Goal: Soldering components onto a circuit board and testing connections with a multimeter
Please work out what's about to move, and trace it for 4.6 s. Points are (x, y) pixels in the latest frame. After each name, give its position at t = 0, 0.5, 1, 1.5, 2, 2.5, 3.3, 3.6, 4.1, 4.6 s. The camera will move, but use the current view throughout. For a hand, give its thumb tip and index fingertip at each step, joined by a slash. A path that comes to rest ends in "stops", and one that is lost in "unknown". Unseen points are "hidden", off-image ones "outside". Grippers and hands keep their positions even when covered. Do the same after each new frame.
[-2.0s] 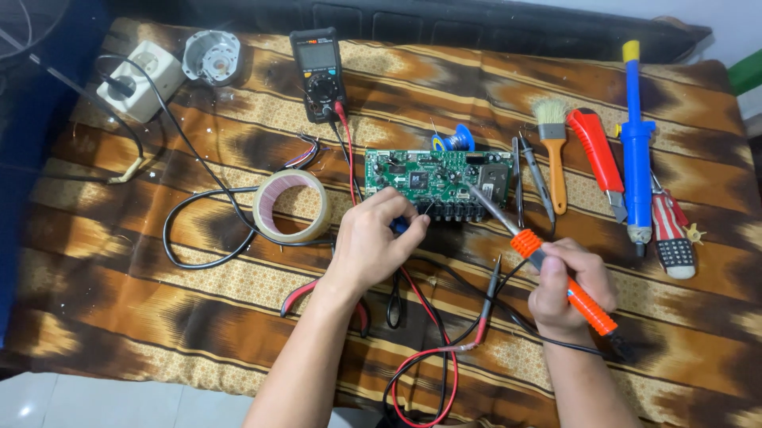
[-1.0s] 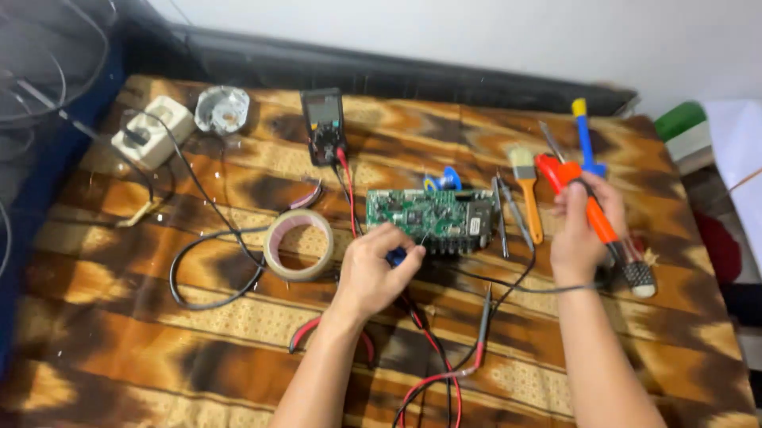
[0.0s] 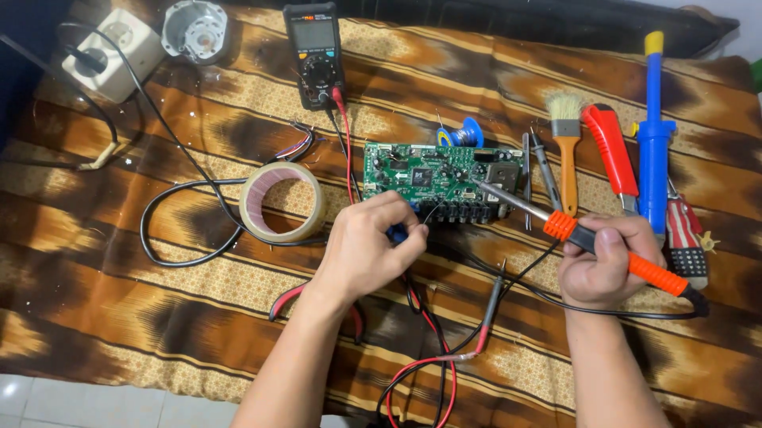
orange soldering iron: (585, 239) (569, 240) (564, 241) (564, 243) (562, 244) (560, 245) (559, 247) (544, 258) (538, 262) (548, 262)
right hand: (609, 233)/(591, 229) (593, 232)/(573, 226) (586, 232)/(569, 226) (585, 236)/(568, 227) (585, 237)/(569, 227) (581, 238)/(565, 227) (579, 240)/(564, 231) (561, 256)/(552, 243) (541, 260)/(537, 249) (562, 267)/(554, 252)

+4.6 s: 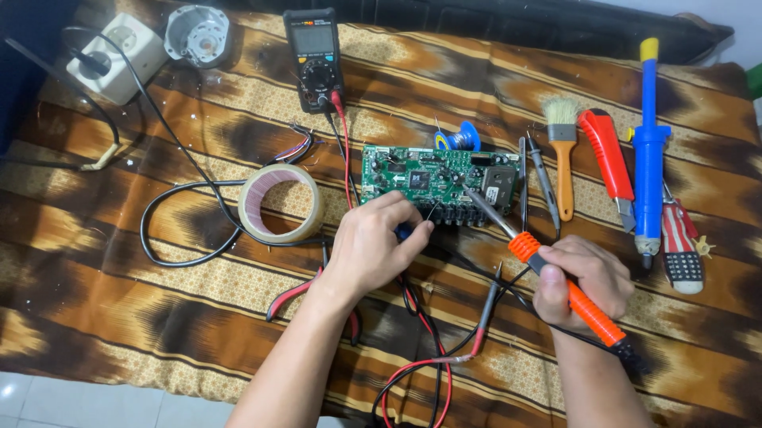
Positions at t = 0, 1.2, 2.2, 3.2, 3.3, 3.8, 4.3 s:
right hand: (555, 268)/(548, 254) (538, 260)/(530, 249) (553, 263)/(547, 251) (547, 262)/(540, 251) stops

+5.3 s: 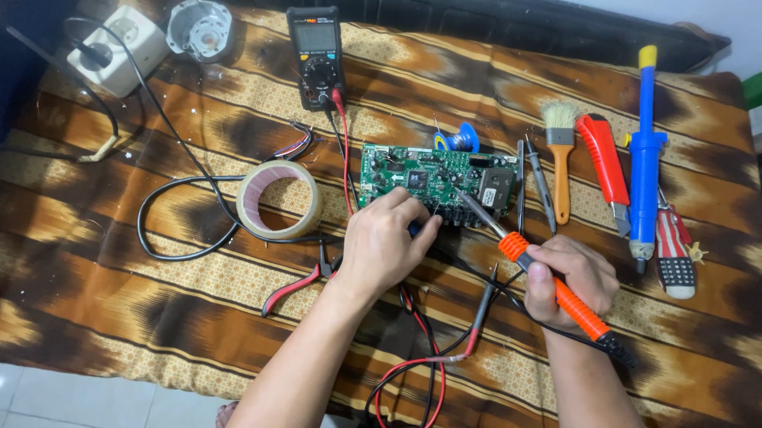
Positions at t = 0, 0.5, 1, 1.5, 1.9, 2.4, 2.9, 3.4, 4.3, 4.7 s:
orange soldering iron: (530, 263) (530, 263) (534, 263) (533, 259) (527, 258) (535, 256) (536, 254) (535, 253) (579, 249) (701, 135)
blue solder wire spool: (413, 229) (417, 233) (402, 242) (396, 245) stops
left hand: (436, 219)/(421, 225) (439, 223)/(422, 227) (438, 240)/(425, 229) (421, 185)/(411, 142) (413, 174)/(401, 157) stops
right hand: (535, 262)/(529, 249) (535, 261)/(529, 249) (539, 260)/(532, 249) (543, 257)/(539, 243) (534, 252)/(532, 243) (545, 253)/(540, 242) (549, 250)/(545, 240) (547, 247)/(543, 237) (602, 248)/(591, 237) (713, 132)/(725, 122)

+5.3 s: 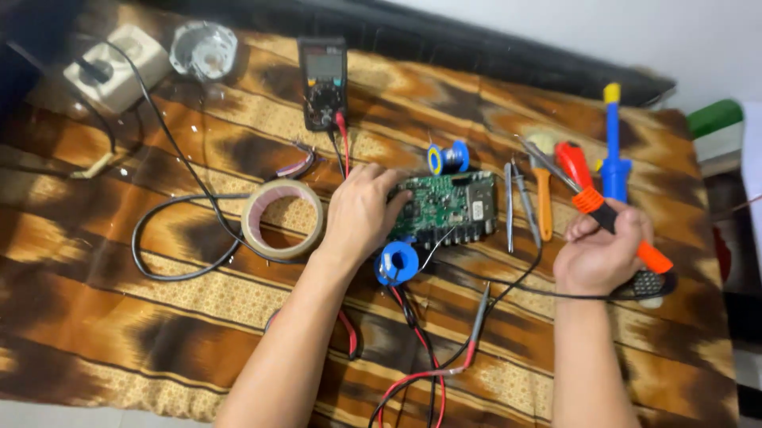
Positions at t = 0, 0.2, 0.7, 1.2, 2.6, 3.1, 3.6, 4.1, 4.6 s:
orange soldering iron: (607, 218) (583, 233) (560, 234) stops
right hand: (630, 217)/(610, 211) (606, 227)/(584, 230) (580, 225)/(557, 226) (580, 224)/(559, 226) (578, 218)/(555, 225) (580, 221)/(561, 228) (579, 221)/(559, 228) (577, 221)/(557, 227) (574, 226)/(553, 228)

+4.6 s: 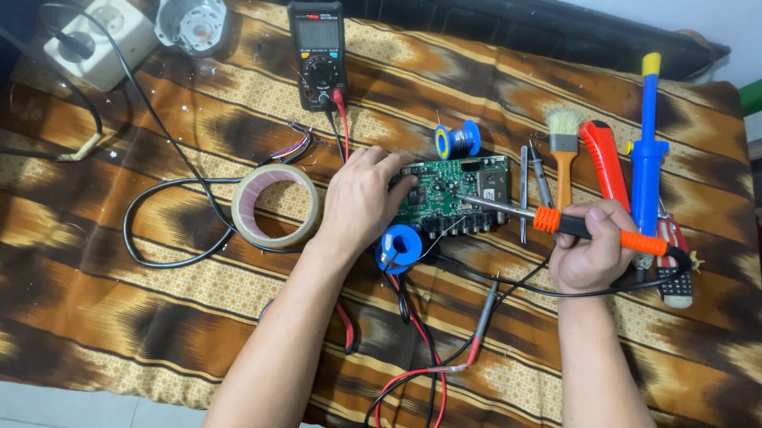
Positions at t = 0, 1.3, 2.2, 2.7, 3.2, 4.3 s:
left hand: (416, 181)/(409, 159) (415, 250)/(411, 227) (438, 199)/(415, 195) (429, 198)/(417, 206) (432, 202)/(420, 208) (431, 191)/(416, 205)

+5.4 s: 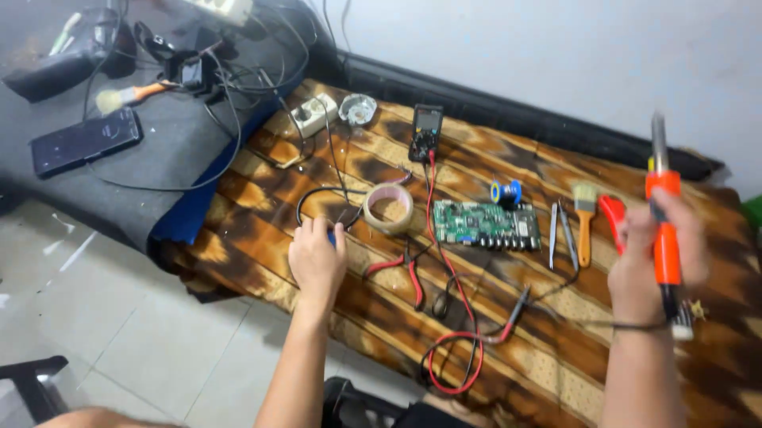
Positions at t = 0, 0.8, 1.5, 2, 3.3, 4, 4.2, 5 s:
orange soldering iron: (664, 214) (409, 137) hidden hidden (352, 149) stops
blue solder wire spool: (332, 237) (329, 256) stops
left hand: (340, 227)/(330, 231) (409, 149)/(419, 169) (376, 380)/(374, 375) (366, 408)/(364, 401) (356, 158)/(341, 152) (204, 348)/(207, 337) (165, 371)/(176, 361) (259, 306)/(249, 274)
right hand: (649, 209)/(658, 196) (416, 215)/(417, 162) (364, 285)/(378, 250) (312, 197)/(303, 186) (588, 375)/(599, 365) (589, 377)/(585, 370) (592, 378)/(587, 372) (563, 369)/(572, 354)

